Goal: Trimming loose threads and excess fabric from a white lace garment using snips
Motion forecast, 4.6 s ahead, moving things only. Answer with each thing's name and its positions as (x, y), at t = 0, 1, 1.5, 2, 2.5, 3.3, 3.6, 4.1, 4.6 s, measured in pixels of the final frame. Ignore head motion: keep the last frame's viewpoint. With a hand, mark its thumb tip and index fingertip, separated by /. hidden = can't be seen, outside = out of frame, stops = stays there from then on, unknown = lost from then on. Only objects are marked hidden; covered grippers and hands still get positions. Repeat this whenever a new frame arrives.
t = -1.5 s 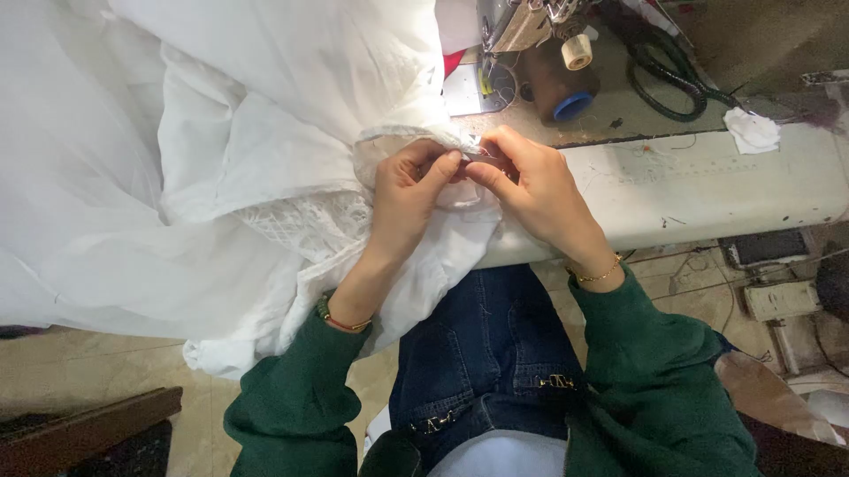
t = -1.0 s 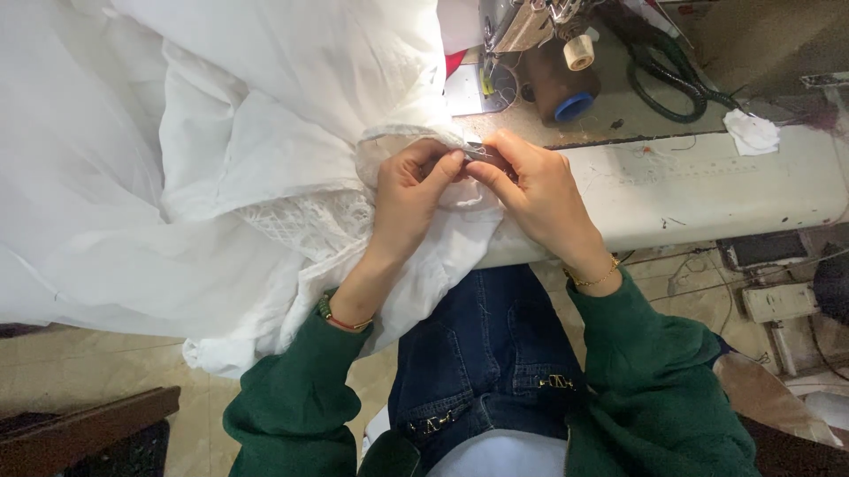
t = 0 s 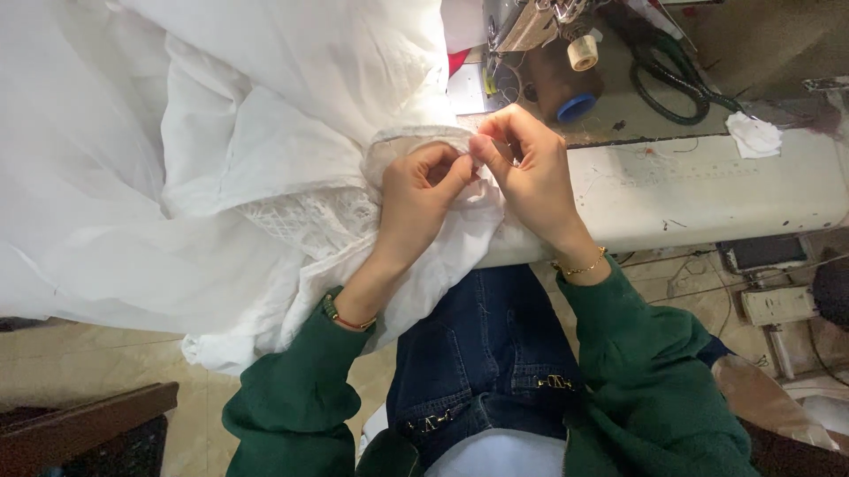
white lace dress: (225, 152) (229, 143) (232, 154) (256, 133) (264, 125) (259, 126) stops
small metal thread snips: (515, 154) (532, 141) (504, 119) (507, 122) (508, 103) (513, 135) (513, 129) (495, 135) (484, 133)
left hand: (473, 157)/(476, 169) (475, 132)/(470, 123) (469, 111)/(449, 114) (474, 119)/(459, 130) (468, 110)/(471, 131) (476, 112)/(470, 96) (468, 117)/(465, 118) stops
right hand: (469, 134)/(477, 139) (492, 129)/(491, 127) (455, 128)/(481, 77) (477, 116)/(485, 123) (499, 99)/(509, 107) (474, 117)/(478, 118) (477, 115)/(482, 108) (494, 144)/(485, 110) (479, 144)/(478, 112)

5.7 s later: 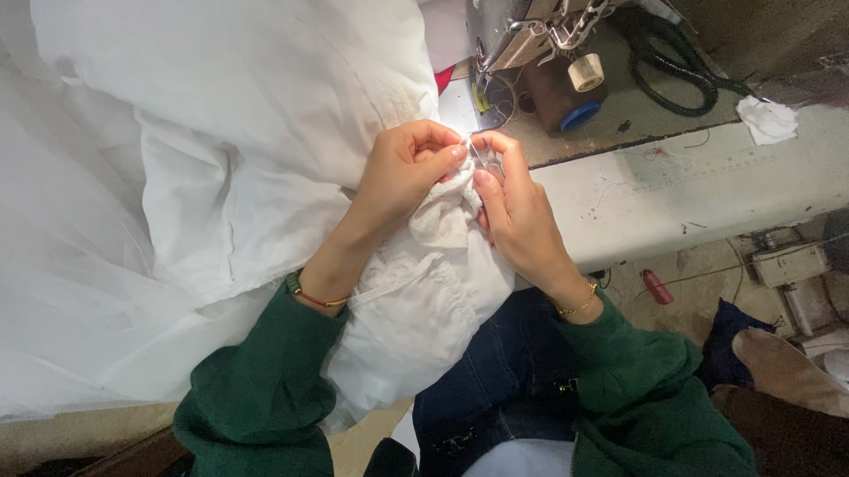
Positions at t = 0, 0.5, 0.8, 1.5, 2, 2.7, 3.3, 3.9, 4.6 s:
small metal thread snips: (486, 164) (486, 163) (484, 165) (487, 171) (505, 201) (505, 201) (506, 200) (504, 192) (513, 152)
left hand: (463, 150)/(462, 141) (462, 153)/(462, 145) (463, 151)/(463, 145) (467, 157)/(468, 150) (467, 159)/(468, 152) (466, 159)/(468, 151) (465, 158)/(468, 151) (459, 145)/(464, 145) (464, 154)/(469, 157)
right hand: (482, 171)/(474, 144) (481, 171)/(475, 144) (485, 167)/(473, 144) (485, 166)/(479, 150) (488, 162)/(480, 150) (486, 161)/(483, 152) (484, 160)/(483, 153) (492, 169)/(481, 157) (490, 138)/(496, 148)

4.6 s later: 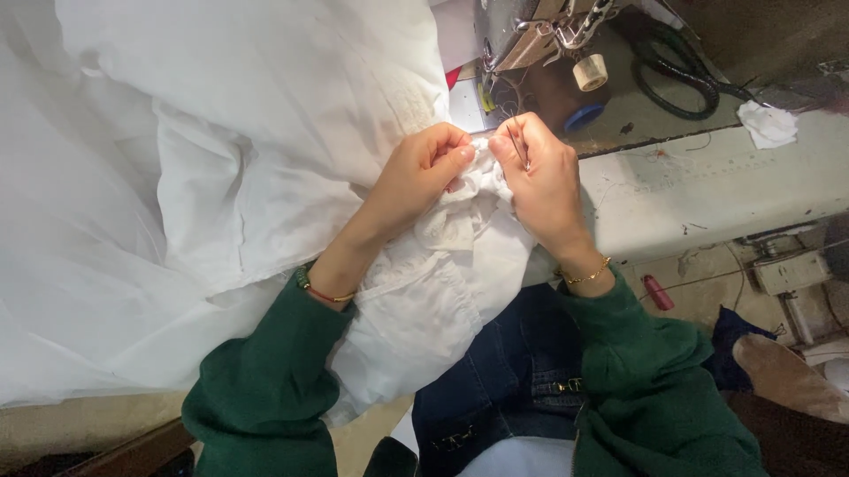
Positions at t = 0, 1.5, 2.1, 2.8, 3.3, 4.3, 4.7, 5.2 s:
small metal thread snips: (519, 150) (496, 165) (499, 167) (515, 163) (518, 151) (519, 163) (504, 175) (504, 169)
right hand: (496, 136)/(502, 146) (492, 175)/(485, 142) (511, 163)/(495, 150) (490, 169)/(492, 147) (494, 142)/(499, 149) (491, 154)/(494, 153) (497, 183)/(491, 165) (492, 177)/(490, 157)

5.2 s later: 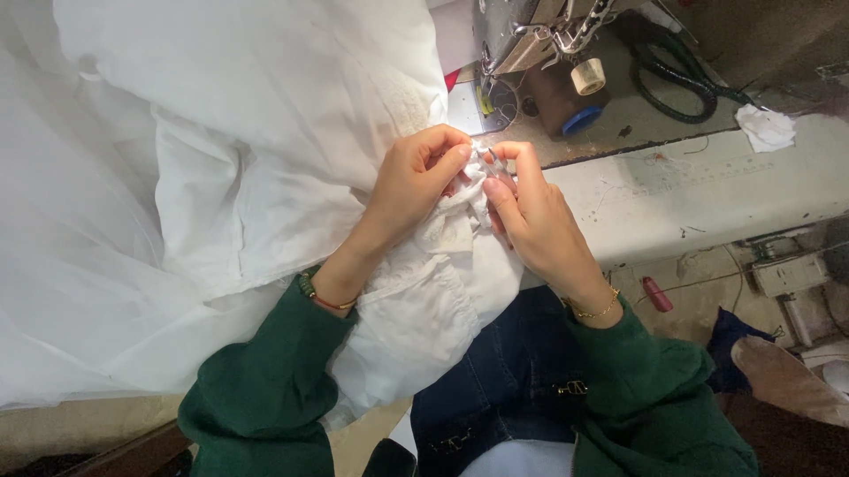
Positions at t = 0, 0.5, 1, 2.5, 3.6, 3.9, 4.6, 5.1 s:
small metal thread snips: (503, 172) (501, 170) (500, 170) (514, 202) (516, 159) (513, 170) (514, 179) (507, 214)
left hand: (467, 148)/(476, 151) (468, 147)/(476, 153) (468, 146)/(477, 150) (471, 156)/(483, 160) (482, 160)/(468, 135) (470, 148)/(473, 146) (464, 151)/(469, 150) (461, 150)/(467, 149)
right hand: (491, 180)/(488, 160) (492, 179)/(485, 146) (493, 177)/(485, 145) (496, 162)/(488, 150) (483, 163)/(479, 166) (485, 159)/(492, 164) (527, 179)/(492, 181) (499, 166)/(471, 205)

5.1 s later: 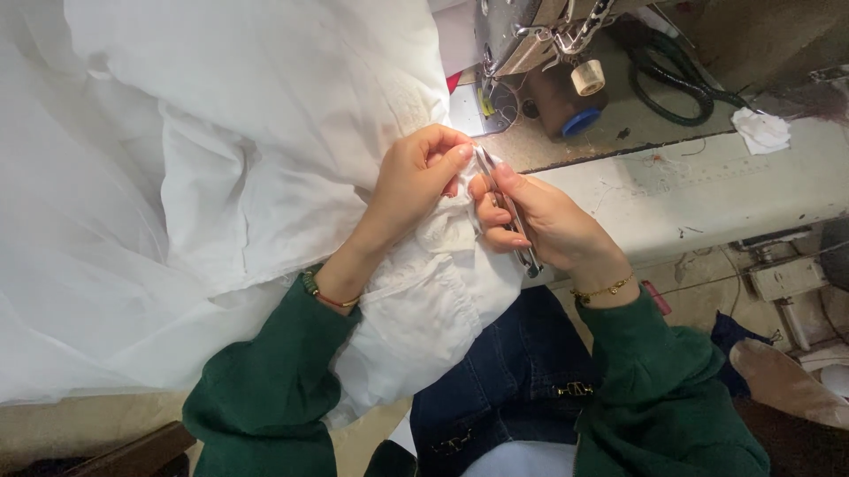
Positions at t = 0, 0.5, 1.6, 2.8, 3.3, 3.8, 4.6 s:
small metal thread snips: (509, 211) (508, 207) (544, 192) (513, 162) (515, 160) (526, 164) (556, 167)
left hand: (464, 148)/(469, 147) (464, 148)/(470, 144) (461, 149)/(462, 124) (456, 153)/(465, 147) (454, 144)/(468, 133) (450, 151)/(463, 169) (457, 121)/(445, 137)
right hand: (502, 163)/(474, 202) (501, 160)/(474, 192) (544, 144)/(511, 164) (477, 149)/(473, 163) (483, 140)/(478, 158) (485, 165)/(496, 165) (506, 155)/(523, 166)

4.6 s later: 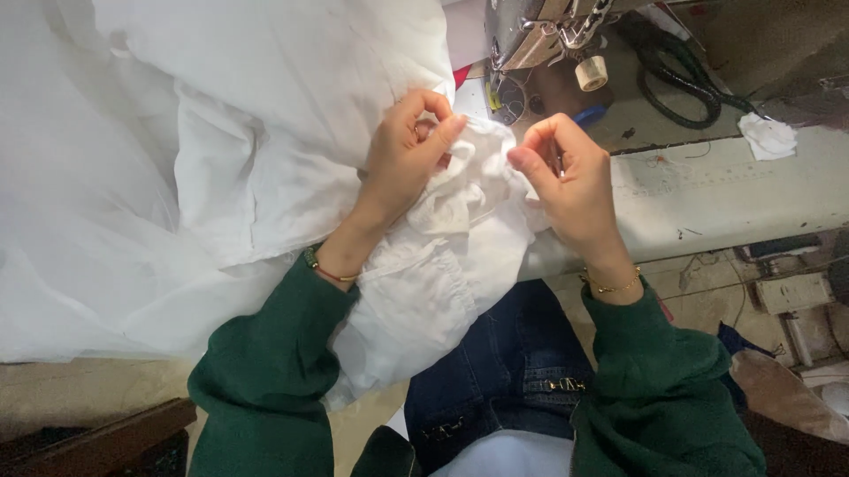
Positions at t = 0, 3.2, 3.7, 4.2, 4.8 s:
white lace dress: (257, 166) hidden (268, 322) stops
small metal thread snips: (557, 162) hidden hidden hidden (661, 422)
white lace fabric piece: hidden (587, 336) (717, 317) (688, 313) (578, 352)
right hand: (508, 148)/(525, 160) (772, 200)/(749, 181) outside/(845, 265) outside (623, 421)/(609, 369)

